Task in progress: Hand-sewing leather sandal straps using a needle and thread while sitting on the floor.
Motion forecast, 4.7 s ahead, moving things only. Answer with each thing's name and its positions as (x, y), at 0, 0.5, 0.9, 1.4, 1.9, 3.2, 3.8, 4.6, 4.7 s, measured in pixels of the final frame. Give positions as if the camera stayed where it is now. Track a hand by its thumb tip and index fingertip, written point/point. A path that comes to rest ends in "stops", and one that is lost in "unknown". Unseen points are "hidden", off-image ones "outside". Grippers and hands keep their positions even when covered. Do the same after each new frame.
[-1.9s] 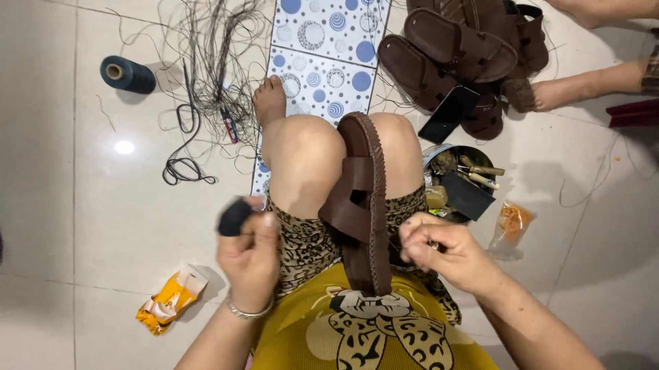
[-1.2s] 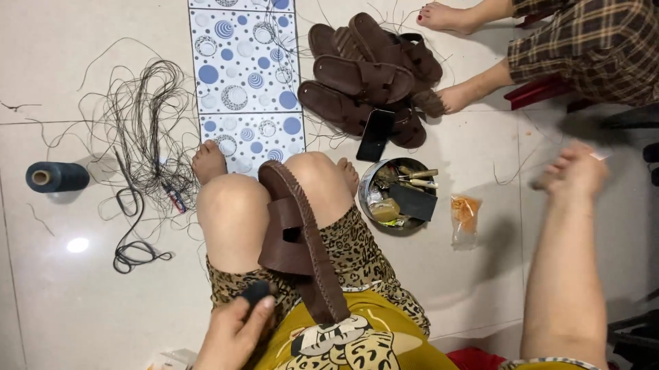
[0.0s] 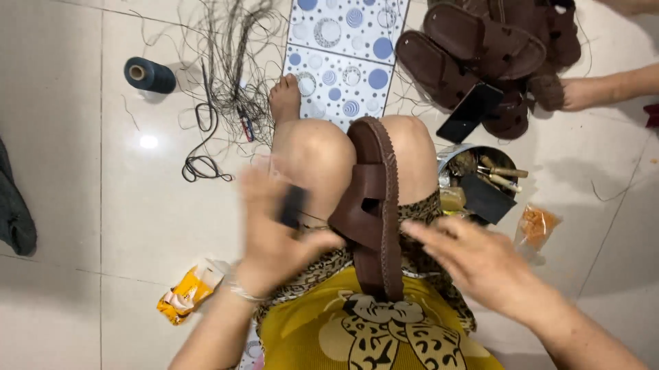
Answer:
wooden-handled sewing awl: (438, 235) hidden hidden hidden hidden outside (441, 263) (401, 238) (397, 239)
dark sewing thread strand: (314, 218) (295, 215) hidden hidden hidden (616, 239) (403, 256) hidden hidden
left hand: (328, 232)/(291, 168) (392, 240)/(380, 196) (354, 304)/(361, 288) (357, 255)/(351, 251) (294, 250)/(292, 228) (259, 239)/(257, 216) (349, 253)/(319, 252) (362, 263)/(334, 190) (375, 268)/(357, 194)
right hand: (440, 246)/(413, 221) (414, 246)/(406, 230) (401, 242)/(405, 232) (488, 247)/(488, 235) (411, 291)/(425, 293) outside/(658, 234) (410, 260)/(403, 259) (418, 250)/(395, 226) (415, 253)/(392, 231)

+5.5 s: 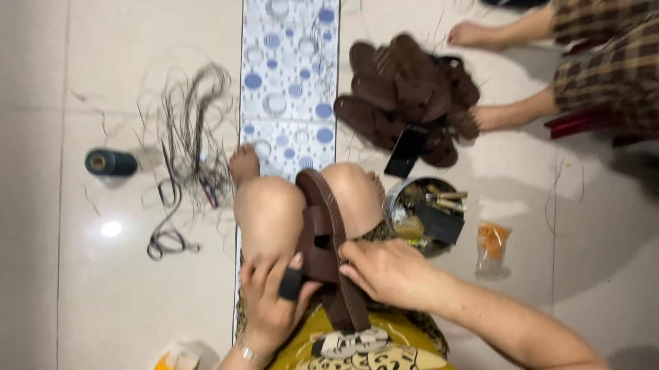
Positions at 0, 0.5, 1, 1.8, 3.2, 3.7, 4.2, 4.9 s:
wooden-handled sewing awl: hidden hidden hidden (386, 251) (377, 280) (347, 267) (544, 229) (378, 261)
dark sewing thread strand: hidden hidden hidden (364, 234) (342, 269) (326, 265) (502, 215) (340, 248)
left hand: (313, 284)/(298, 256) (293, 325)/(299, 303) (283, 282)/(260, 259) (282, 281)/(276, 263) (267, 277)/(266, 260) (254, 274)/(255, 265) unknown
right hand: (344, 265)/(354, 257) (332, 265)/(341, 257) (333, 265)/(336, 262) (368, 260)/(358, 251) (353, 290)/(357, 293) (352, 260)/(346, 244) (561, 209)/(569, 199) (352, 262)/(344, 265)

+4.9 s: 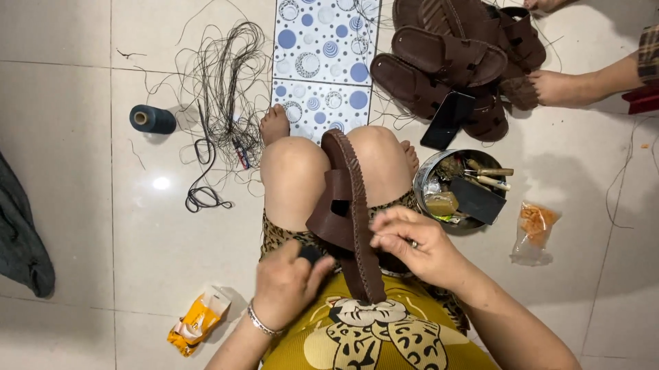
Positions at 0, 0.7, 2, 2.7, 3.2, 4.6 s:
brown leather sandal: (347, 216) (347, 216) (343, 232) (365, 237) stops
wooden-handled sewing awl: (410, 243) hidden hidden (396, 245) (395, 243) (463, 151)
dark sewing thread strand: (371, 226) hidden hidden (357, 231) (366, 219) hidden
left hand: (331, 257)/(302, 275) (260, 236)/(228, 202) (302, 257)/(285, 235) (255, 246)/(238, 223) (266, 238)/(255, 217) (250, 247)/(243, 232)
right hand: (382, 241)/(373, 243) (417, 225)/(392, 202) (350, 241)/(351, 235) (372, 255)/(373, 258) (374, 245)/(378, 244) (452, 148)/(472, 125)

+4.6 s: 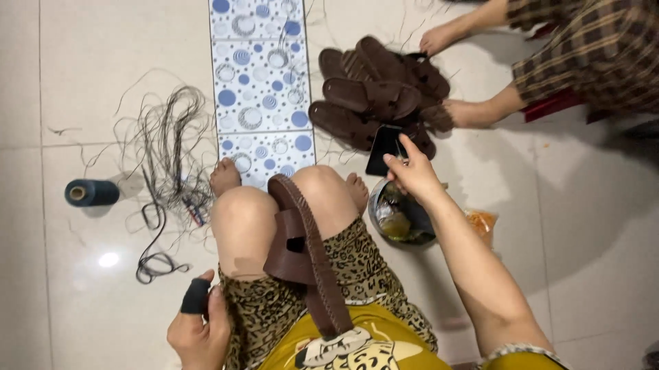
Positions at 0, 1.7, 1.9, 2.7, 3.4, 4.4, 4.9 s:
brown leather sandal: (304, 255) (304, 255) (304, 255) (304, 255) (309, 219) (318, 241) (323, 249)
wooden-handled sewing awl: (399, 159) hidden (361, 262) (356, 254) (351, 247) hidden hidden
left hand: (215, 292)/(206, 278) (290, 300)/(286, 299) (312, 332)/(319, 323) (268, 368)/(275, 353) (344, 277)/(306, 214) (344, 285)/(309, 242) (322, 327)/(325, 310)
right hand: (389, 159)/(402, 136) (429, 207)/(424, 191) (348, 268)/(332, 237) (371, 228)/(368, 237) (372, 252)/(341, 241) (343, 258)/(350, 247) (344, 254)/(346, 245)

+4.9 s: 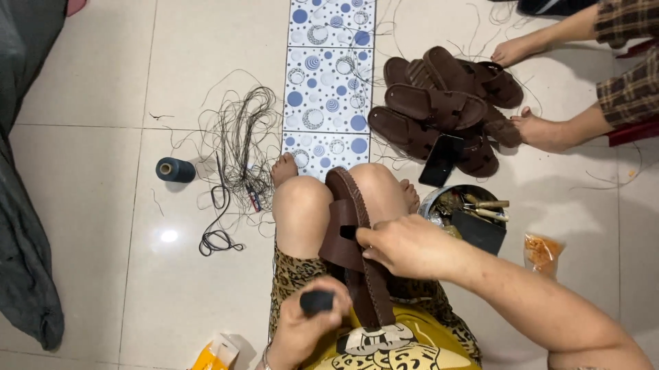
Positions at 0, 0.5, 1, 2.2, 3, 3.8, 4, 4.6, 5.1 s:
brown leather sandal: (354, 245) (365, 265) (352, 242) (344, 237) (352, 248) stops
wooden-handled sewing awl: hidden hidden (401, 254) hidden (424, 273) (400, 264) (392, 267) (633, 239) (397, 267)
dark sewing thread strand: hidden hidden hidden hidden (390, 274) (384, 260) (380, 267) (247, 288) (307, 253)
left hand: (343, 317)/(348, 303) (352, 294)/(328, 259) (339, 277)/(314, 245) (349, 280)/(323, 250) (312, 283)/(288, 252) (254, 275)/(258, 259) (260, 279)/(262, 263) (228, 290)/(221, 267) (327, 311)/(343, 302)
right hand: (372, 255)/(375, 246) (391, 273)/(394, 263) (407, 260)/(393, 245) (360, 251)/(364, 243) (409, 279)/(406, 286) (399, 255)/(396, 243) (395, 261)/(389, 242) outside (384, 270)/(377, 251)

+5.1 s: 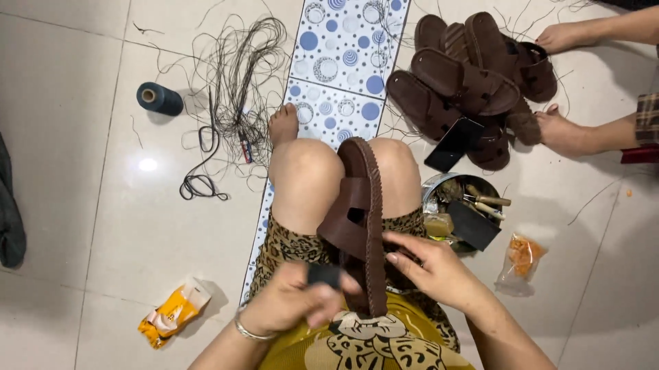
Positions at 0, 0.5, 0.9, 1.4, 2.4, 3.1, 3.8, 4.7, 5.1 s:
brown leather sandal: (357, 224) (357, 224) (357, 224) (366, 214) (372, 232) (366, 226) stops
wooden-handled sewing awl: (407, 254) (414, 234) (491, 206) (396, 228) (395, 219) (521, 235) (646, 250) (430, 246) (407, 238)
dark sewing thread strand: (314, 222) (402, 195) hidden hidden hidden hidden hidden (413, 193) hidden
left hand: (332, 291)/(350, 285) (335, 291)/(308, 307) (206, 231)/(200, 218) (381, 258)/(360, 194) (352, 252)/(336, 222) (322, 250)/(315, 234) (228, 230)/(221, 219) (345, 307)/(318, 319) (298, 239)/(267, 194)
right hand: (393, 255)/(387, 233) (418, 200)/(413, 225) (470, 202)/(474, 166) (420, 244)/(387, 219) (394, 234)/(391, 228) (425, 291)/(431, 301) (628, 204)/(636, 187) (425, 210)/(431, 240) (437, 228)/(421, 198)

